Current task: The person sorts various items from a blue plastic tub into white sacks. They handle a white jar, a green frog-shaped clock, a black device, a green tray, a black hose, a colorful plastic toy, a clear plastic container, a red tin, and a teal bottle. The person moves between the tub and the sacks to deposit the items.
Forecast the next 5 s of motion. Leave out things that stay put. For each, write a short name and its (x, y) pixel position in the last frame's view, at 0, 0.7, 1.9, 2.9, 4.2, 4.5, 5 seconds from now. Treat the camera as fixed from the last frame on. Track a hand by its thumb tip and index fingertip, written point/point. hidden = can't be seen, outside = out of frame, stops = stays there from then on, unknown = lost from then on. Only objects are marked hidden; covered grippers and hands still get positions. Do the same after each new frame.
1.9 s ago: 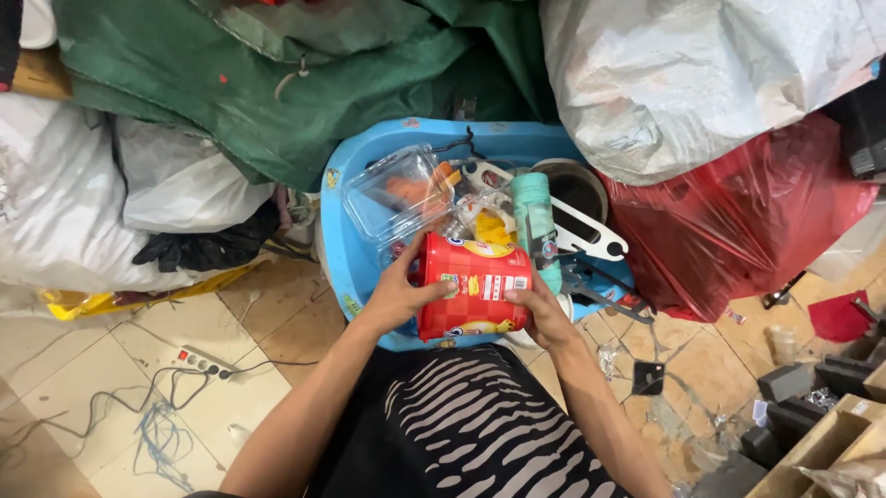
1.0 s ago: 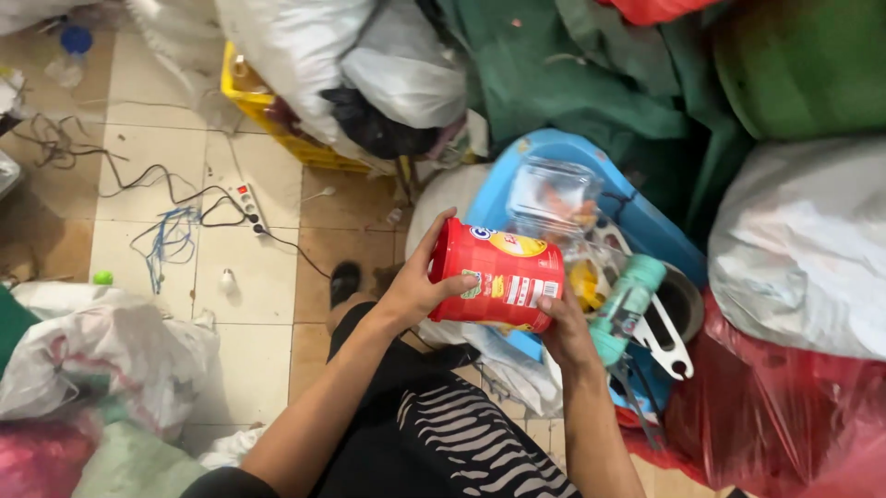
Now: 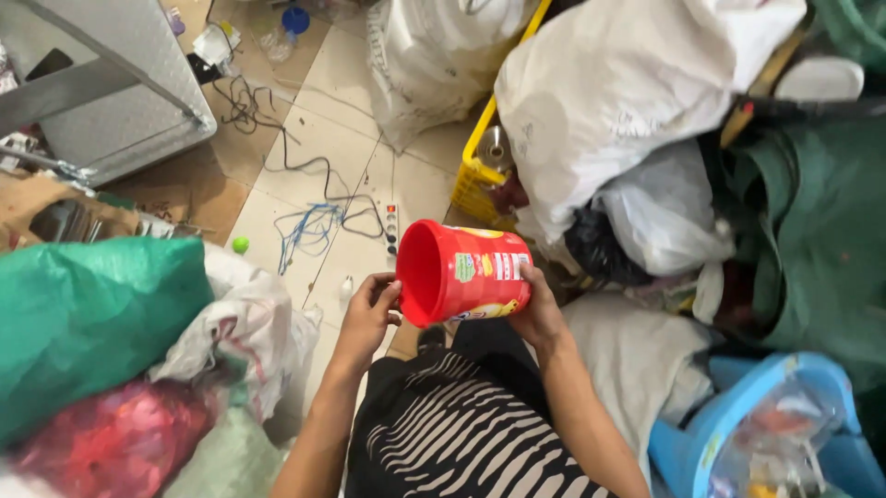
red plastic tin with label: (464, 273) (499, 84) outside outside outside outside outside
left hand: (397, 281)/(402, 279) (433, 92)/(433, 87) outside (482, 17)/(479, 11) (492, 20)/(497, 22) (487, 16)/(487, 17) outside
right hand: (525, 264)/(493, 257) (542, 66)/(531, 61) outside outside outside outside outside

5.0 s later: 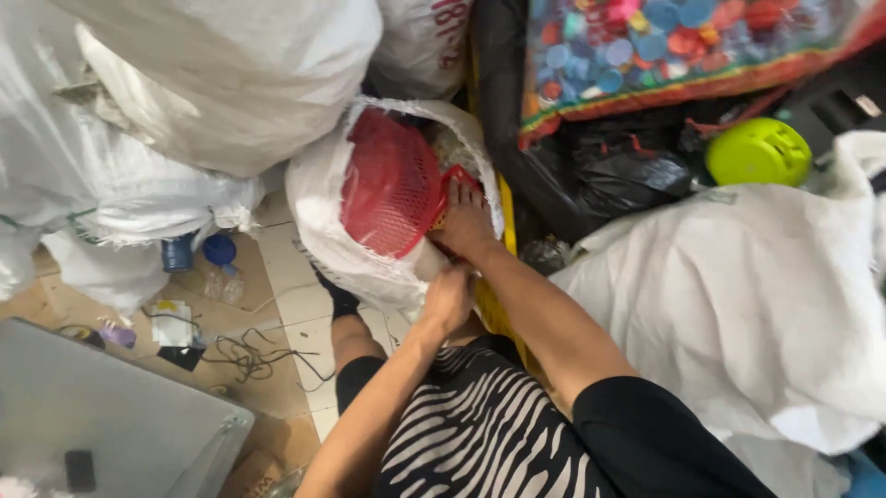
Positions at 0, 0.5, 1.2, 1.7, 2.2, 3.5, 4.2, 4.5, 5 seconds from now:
red plastic tin with label: (457, 198) (511, 198) (511, 198) (511, 198) hidden hidden hidden hidden hidden
left hand: (471, 279)/(473, 267) (464, 291)/(474, 273) (458, 401)/(466, 388) (561, 488)/(564, 473) outside outside outside outside outside
right hand: (432, 228)/(459, 175) (515, 344)/(529, 327) outside outside outside outside outside outside outside

